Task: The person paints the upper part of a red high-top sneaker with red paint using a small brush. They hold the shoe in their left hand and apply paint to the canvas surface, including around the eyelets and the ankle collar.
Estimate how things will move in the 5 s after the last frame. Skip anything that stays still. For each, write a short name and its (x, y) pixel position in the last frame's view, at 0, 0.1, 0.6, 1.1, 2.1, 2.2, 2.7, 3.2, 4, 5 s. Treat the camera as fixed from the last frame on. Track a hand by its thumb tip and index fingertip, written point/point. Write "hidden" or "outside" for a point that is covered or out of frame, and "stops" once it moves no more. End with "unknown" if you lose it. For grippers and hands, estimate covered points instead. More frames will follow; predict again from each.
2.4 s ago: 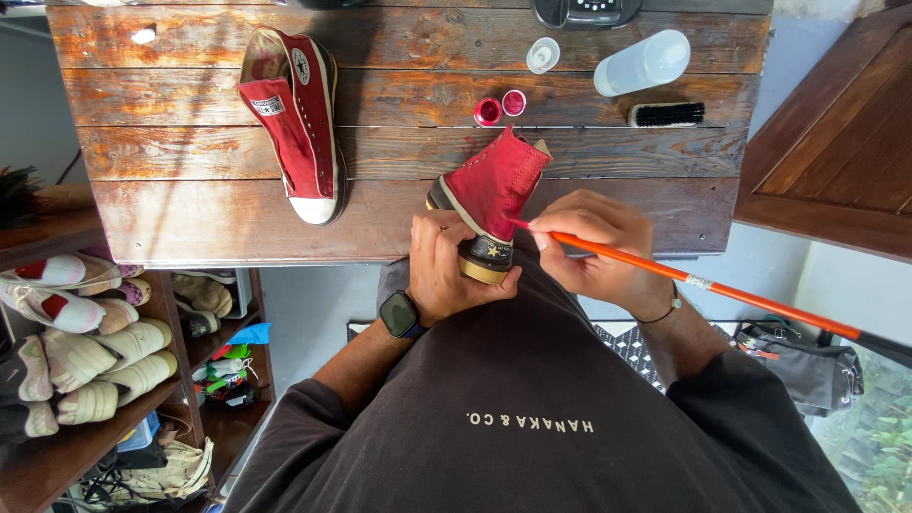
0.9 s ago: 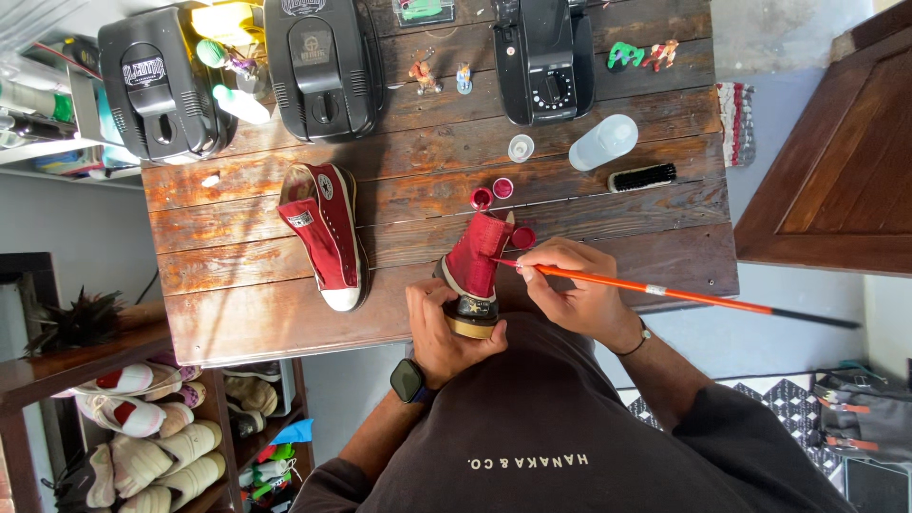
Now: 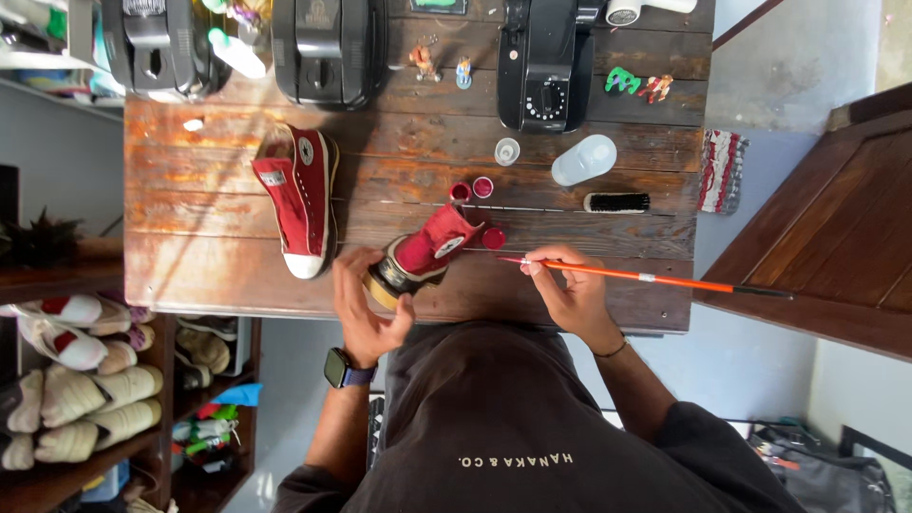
red high-top sneaker with black and tan sole: (422, 254) (422, 254) (402, 250) (400, 245) (412, 244) (415, 246) (421, 243) stops
long orange paintbrush: (634, 276) (634, 267) (586, 248) (559, 265) (583, 282) (601, 291) (575, 348) (579, 340) (580, 351) (586, 368)
left hand: (411, 295)/(380, 258) (404, 292)/(376, 256) (361, 271)/(360, 232) (358, 205)/(372, 218) (389, 200)/(394, 211) (393, 200)/(397, 209) (413, 196)/(415, 204) stops
right hand: (531, 263)/(528, 258) (535, 258)/(532, 255) (517, 240)/(516, 234) (509, 251)/(506, 247) (524, 252)/(521, 249) (525, 249)/(521, 246) (473, 282)/(467, 276) (474, 277)/(471, 273) (469, 283)/(465, 281) (473, 288)/(469, 291)

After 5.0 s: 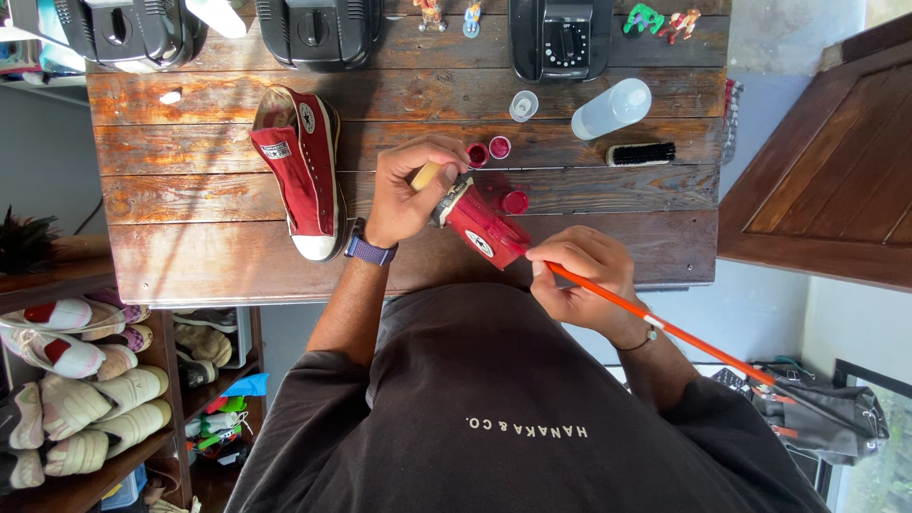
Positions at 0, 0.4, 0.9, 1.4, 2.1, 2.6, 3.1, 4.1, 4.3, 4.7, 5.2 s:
red high-top sneaker with black and tan sole: (473, 218) (473, 220) (477, 224) (474, 227) (473, 218) (473, 217) (471, 216) (454, 202) (456, 199) (459, 200) (468, 197)
long orange paintbrush: (673, 331) (684, 324) (699, 309) (691, 299) (695, 307) (695, 304) (704, 283) (594, 238) (600, 242) (635, 243) (679, 313)
left hand: (460, 164)/(463, 173) (461, 168)/(462, 178) (466, 173)/(468, 185) (464, 177)/(465, 188) (460, 168)/(461, 178) (462, 166)/(463, 178) (460, 166)/(461, 178) (433, 155)/(437, 165) (435, 153)/(439, 164) (438, 152)/(442, 163) (451, 143)/(455, 156)
right hand: (534, 256)/(529, 260) (539, 255)/(535, 260) (542, 246)/(536, 248) (536, 248)/(529, 249) (543, 252)/(537, 256) (539, 248)/(532, 252) (549, 239)/(541, 239) (537, 215)/(532, 210) (542, 219)/(538, 214) (555, 218)/(553, 215) (552, 257)/(548, 248)

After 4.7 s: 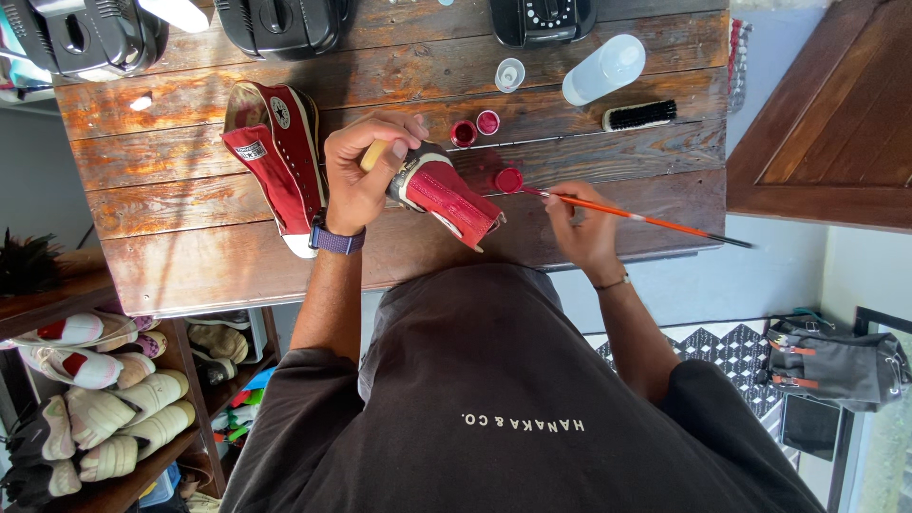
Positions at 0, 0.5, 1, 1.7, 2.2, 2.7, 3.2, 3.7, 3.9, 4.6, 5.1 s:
long orange paintbrush: (634, 217) (679, 297) (676, 308) (678, 305) (706, 279) (696, 273) (692, 272) (681, 307) (684, 306) (691, 297) (746, 242)
left hand: (411, 142)/(417, 153) (425, 131)/(431, 144) (428, 132)/(433, 145) (427, 134)/(430, 147) (417, 137)/(423, 150) (416, 141)/(422, 151) (425, 147)/(428, 158) (429, 144)/(432, 154) (428, 144)/(434, 154) (420, 143)/(426, 153) (418, 204)/(415, 116)
right hand: (548, 196)/(546, 193) (541, 245)/(537, 236) (539, 244)/(531, 238) (537, 242)/(532, 237) (548, 234)/(538, 230) (539, 233)/(532, 227) (533, 234)/(526, 225) (522, 247)/(514, 244) (524, 245)/(516, 247) (536, 238)/(528, 241) (621, 214)/(609, 211)

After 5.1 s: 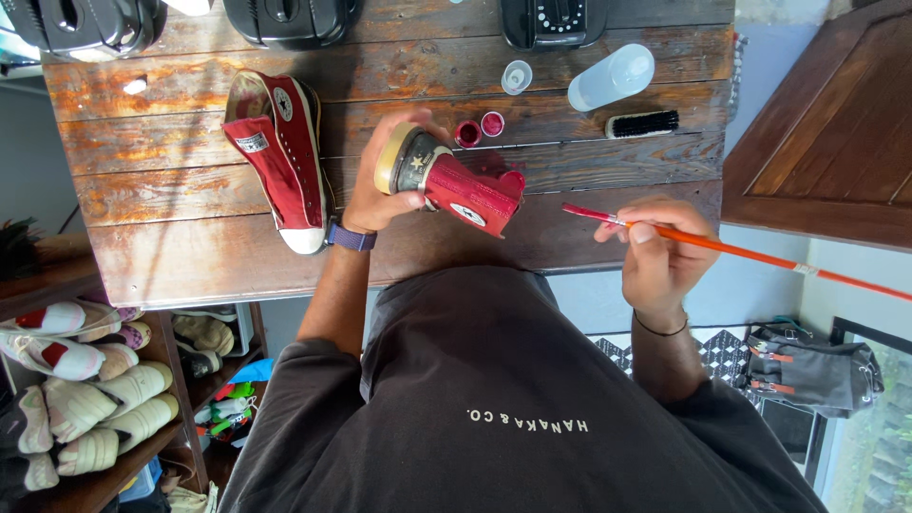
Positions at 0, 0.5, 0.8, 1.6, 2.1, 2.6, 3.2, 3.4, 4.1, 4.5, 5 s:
red high-top sneaker with black and tan sole: (449, 182) (408, 158) (404, 162) (420, 164) (434, 155) (448, 196) (450, 209) stops
long orange paintbrush: (755, 256) (645, 195) (595, 193) (630, 201) (745, 208) (715, 219) (706, 249) (704, 256) (711, 280) (711, 299) (702, 305)
left hand: (427, 204)/(426, 115) (378, 105)/(351, 87) (361, 92)/(351, 96) (380, 99)/(367, 92) (384, 109)/(360, 61) (411, 187)/(405, 142) (409, 203)/(414, 161) (407, 200)/(412, 160) (409, 199)/(408, 152) (427, 201)/(417, 152) (430, 188)/(411, 153)
right hand: (632, 224)/(619, 220) (553, 190)/(554, 184) (528, 186)/(529, 182) (553, 188)/(555, 185) (618, 178)/(620, 166) (569, 196)/(567, 182) (549, 207)/(542, 207) (553, 211)/(549, 215) (549, 214)/(540, 218) stops

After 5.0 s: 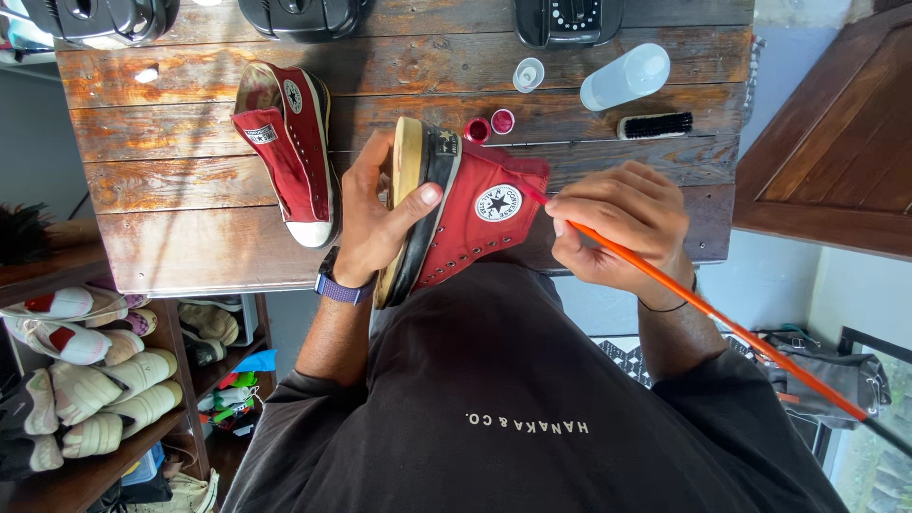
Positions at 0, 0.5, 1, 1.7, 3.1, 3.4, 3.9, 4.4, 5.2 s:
red high-top sneaker with black and tan sole: (459, 208) (456, 209) (456, 209) (438, 192) (455, 191) (451, 190) stops
long orange paintbrush: (715, 313) (706, 313) (702, 317) (629, 234) (608, 221) (603, 216) (586, 204) (577, 210) (587, 200)
left hand: (442, 186)/(424, 150) (441, 190)/(419, 152) (445, 187)/(420, 154) (405, 165)/(399, 142) (398, 151)/(409, 148) (391, 139)/(413, 138) (392, 142)/(417, 121) (382, 142)/(409, 127) (390, 140)/(419, 124)
right hand: (555, 215)/(547, 215) (549, 207)/(545, 207) (545, 206)/(541, 206) (576, 168)/(570, 161) (538, 131)/(589, 160) (532, 128)/(582, 159) (520, 128)/(569, 145) (503, 142)/(552, 155) (512, 134)/(562, 145)

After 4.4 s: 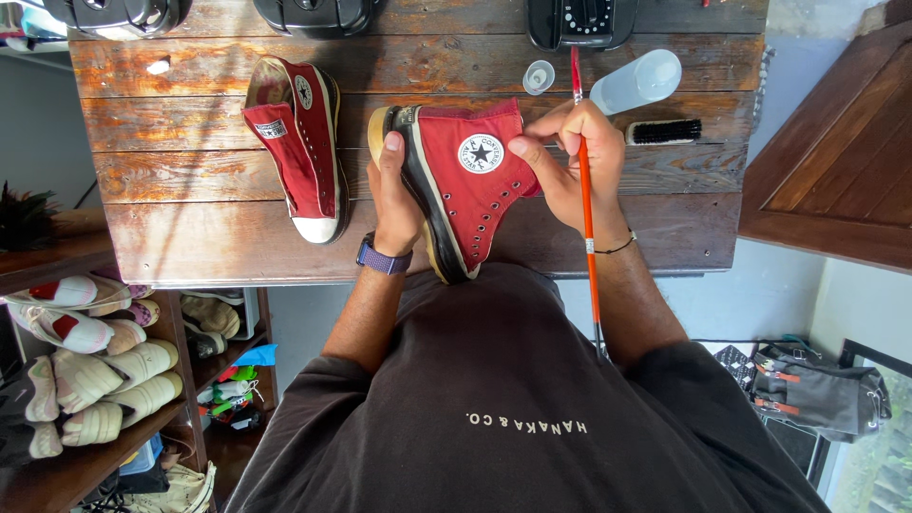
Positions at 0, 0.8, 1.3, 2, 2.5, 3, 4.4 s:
red high-top sneaker with black and tan sole: (452, 180) (458, 179) (451, 170) (425, 173) (439, 192) stops
long orange paintbrush: (587, 208) (596, 198) (672, 217) (627, 209) (594, 185) (574, 181) (673, 183)
left hand: (393, 134)/(420, 120) (400, 132)/(429, 118) (398, 100)/(422, 107) (377, 115)/(388, 108) (405, 140)/(411, 150) (412, 142)/(413, 158) (416, 139)/(416, 159)
right hand: (515, 138)/(563, 152) (524, 130)/(573, 142) (663, 160)/(622, 154) (547, 191)/(547, 184) (537, 179)/(544, 178) (539, 180)/(542, 180) (596, 174)/(595, 177)

